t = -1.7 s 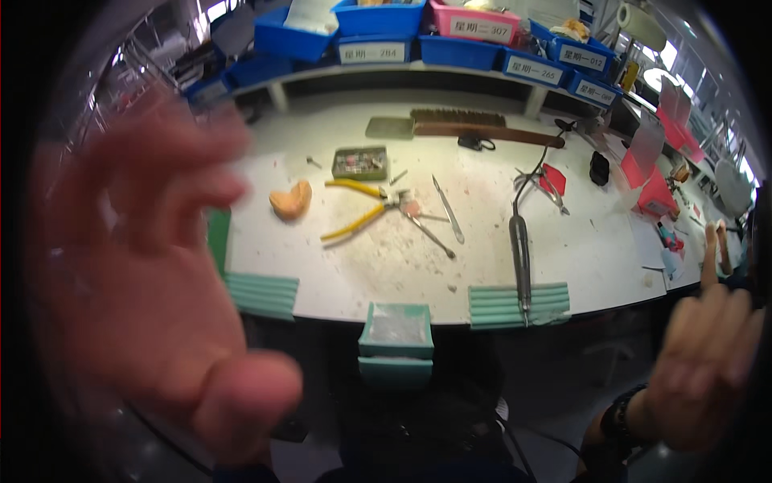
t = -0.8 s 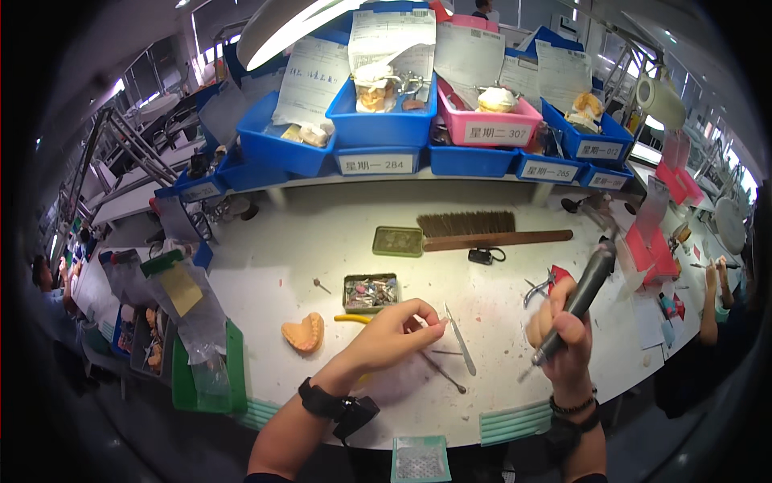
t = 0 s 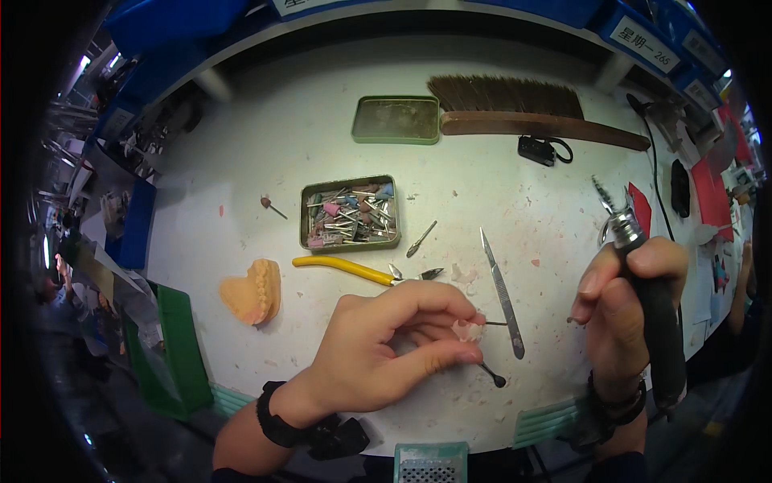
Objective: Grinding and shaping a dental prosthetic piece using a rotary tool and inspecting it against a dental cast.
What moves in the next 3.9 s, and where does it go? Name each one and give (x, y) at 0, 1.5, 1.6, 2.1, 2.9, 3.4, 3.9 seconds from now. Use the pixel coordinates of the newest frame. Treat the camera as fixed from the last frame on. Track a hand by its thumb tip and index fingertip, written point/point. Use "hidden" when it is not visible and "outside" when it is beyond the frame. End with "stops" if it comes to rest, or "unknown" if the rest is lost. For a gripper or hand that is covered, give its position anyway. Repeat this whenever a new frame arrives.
black rotary handpiece: (651, 302) (565, 475) (553, 474) (525, 475) (568, 459) (630, 403) (609, 390)
small pink dental prosthetic: (468, 331) (460, 333) (459, 335) (459, 348) (463, 341) (454, 327) (452, 337)
left hand: (459, 351)/(463, 304) (447, 347)/(460, 312) (436, 345)/(460, 317) (431, 351)/(454, 330) (458, 360)/(467, 315) (459, 348)/(469, 290) (452, 354)/(460, 306)
right hand: (621, 292)/(642, 239) (494, 424)/(514, 385) (484, 422)/(511, 384) (469, 423)/(492, 394) (499, 430)/(515, 366) (551, 395)/(543, 322) (526, 389)/(524, 333)

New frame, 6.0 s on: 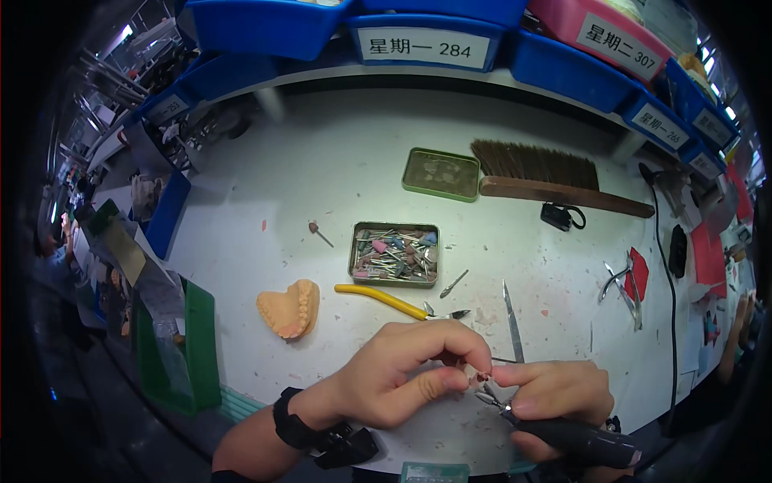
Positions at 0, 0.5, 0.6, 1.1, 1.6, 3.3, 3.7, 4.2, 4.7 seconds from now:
black rotary handpiece: (569, 437) (570, 437) (571, 434) (575, 422) (581, 415) (574, 376) (574, 387) (562, 430) (568, 434)
small pink dental prosthetic: (478, 376) (481, 382) (478, 381) (476, 381) (473, 382) (495, 369) (496, 370) (488, 366) (480, 363)
left hand: (465, 378)/(479, 367) (471, 382)/(483, 372) (473, 384)/(483, 372) (475, 384)/(481, 371) (472, 381)/(480, 368) (484, 393)/(497, 346) (483, 390)/(494, 347) (470, 383)/(475, 342) (460, 369)/(481, 338)
right hand: (502, 438)/(527, 403) (506, 440)/(527, 406) (504, 442)/(525, 409) (524, 432)/(534, 385) (516, 426)/(521, 385) (514, 364)/(526, 333) (510, 375)/(531, 345) (503, 429)/(523, 391) (506, 440)/(522, 400)

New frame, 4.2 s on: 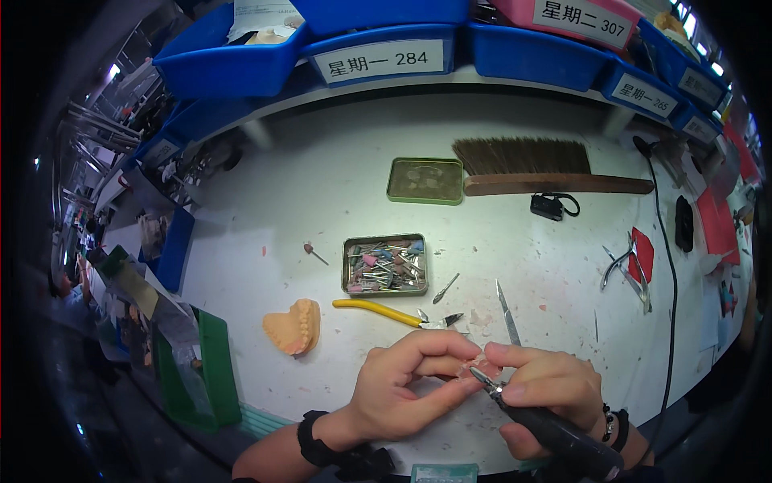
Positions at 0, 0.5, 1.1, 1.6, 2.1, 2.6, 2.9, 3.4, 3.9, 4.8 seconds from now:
small pink dental prosthetic: (480, 368) (469, 366) (471, 371) (466, 372) (465, 376) (465, 376) (465, 377) (464, 377) (466, 378) (472, 356)
left hand: (464, 385)/(465, 345) (449, 373)/(468, 341) (460, 373)/(473, 361) (458, 376)/(475, 371) (457, 377)/(473, 376) (457, 377)/(473, 375) (457, 378)/(473, 375) (457, 382)/(471, 372) (459, 385)/(472, 374) (463, 376)/(476, 342)
right hand: (493, 431)/(507, 393) (495, 442)/(508, 402) (508, 444)/(521, 392) (499, 431)/(516, 392) (493, 435)/(512, 398) (493, 435)/(515, 392) (494, 437)/(513, 395) (486, 440)/(508, 394) (491, 437)/(511, 388) (508, 449)/(520, 396)

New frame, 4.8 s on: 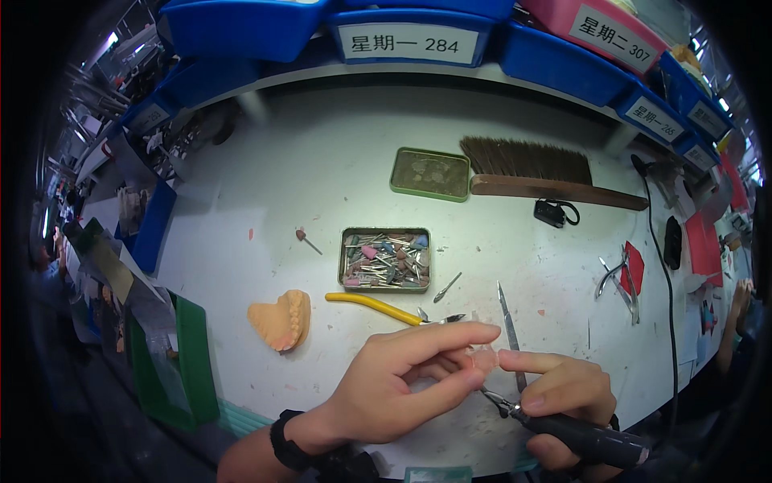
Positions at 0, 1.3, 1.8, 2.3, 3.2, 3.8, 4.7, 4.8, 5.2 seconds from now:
black rotary handpiece: (577, 436) (564, 451) (562, 461) (562, 461) (560, 461) (558, 462) (591, 427) (587, 425) (588, 432)
small pink dental prosthetic: (481, 360) (498, 390) (487, 389) (488, 390) (491, 399) (494, 395) (476, 380) (471, 378) (478, 392)
left hand: (472, 380)/(486, 345) (474, 404)/(485, 365) (475, 397)/(487, 366) (475, 393)/(489, 367) (487, 416)/(481, 376) (479, 406)/(493, 385) (464, 386)/(488, 364) (460, 386)/(484, 366) (464, 394)/(485, 378)
right hand: (521, 453)/(534, 401) (515, 434)/(543, 416) (511, 453)/(535, 423) (512, 448)/(543, 426) (510, 458)/(543, 427) (510, 453)/(541, 431) (550, 440)/(554, 395) (550, 438)/(551, 393) (547, 457)/(546, 409)

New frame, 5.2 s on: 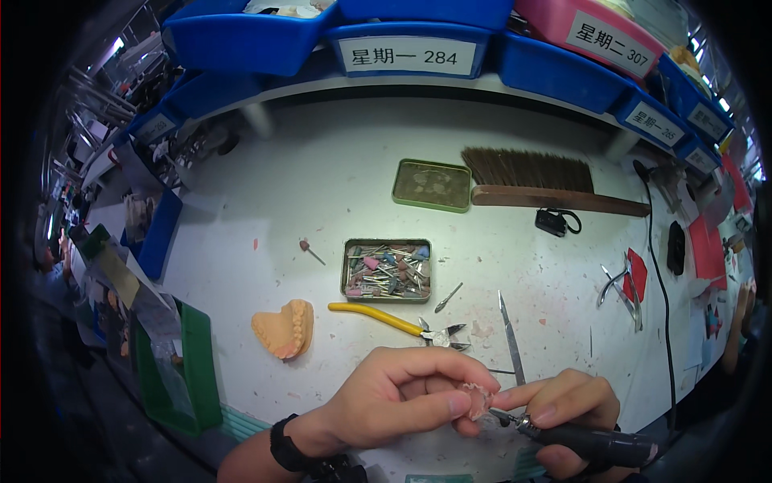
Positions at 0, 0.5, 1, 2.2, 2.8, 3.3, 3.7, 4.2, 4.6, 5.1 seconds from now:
black rotary handpiece: (585, 441) (580, 444) (583, 446) (562, 460) (565, 462) (561, 464) (596, 419) (597, 408) (592, 412) (589, 413)
small pink dental prosthetic: (476, 401) (475, 405) (481, 386) (490, 406) (487, 410) (487, 410) (476, 387) stops
left hand: (461, 402)/(483, 387) (463, 406)/(484, 395) (469, 402)/(484, 377) (469, 414)/(483, 375) (468, 418)/(480, 380) (466, 419)/(479, 383) (458, 395)/(485, 370) (454, 394)/(481, 356) (454, 397)/(480, 362) (460, 395)/(479, 371)
right hand: (544, 465)/(542, 417) (534, 466)/(536, 424) (545, 458)/(549, 412) (503, 459)/(525, 424) (516, 463)/(536, 430) (515, 458)/(536, 429) (556, 438)/(554, 386) (562, 427)/(552, 379) (547, 430)/(544, 385) (545, 432)/(542, 388)

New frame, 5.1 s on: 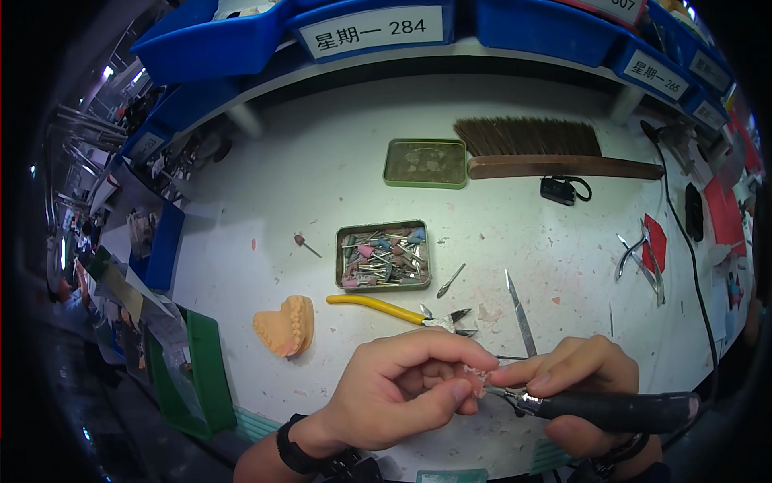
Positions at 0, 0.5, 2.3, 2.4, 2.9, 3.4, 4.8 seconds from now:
black rotary handpiece: (603, 409) (605, 418) (572, 456) (575, 454) (567, 465) (599, 415) (594, 414)
small pink dental prosthetic: (475, 379) (479, 376) (478, 397) (477, 399) (479, 403) (478, 367) (485, 368)
left hand: (461, 389)/(482, 361) (467, 388)/(482, 357) (469, 396)/(484, 384) (467, 398)/(483, 386) (468, 404)/(484, 393) (470, 380)/(477, 328) (474, 385)/(487, 362)
right hand: (551, 432)/(551, 380) (541, 447)/(546, 391) (519, 451)/(535, 410) (509, 463)/(528, 421) (526, 460)/(531, 425) (552, 437)/(559, 369) (541, 430)/(545, 370)

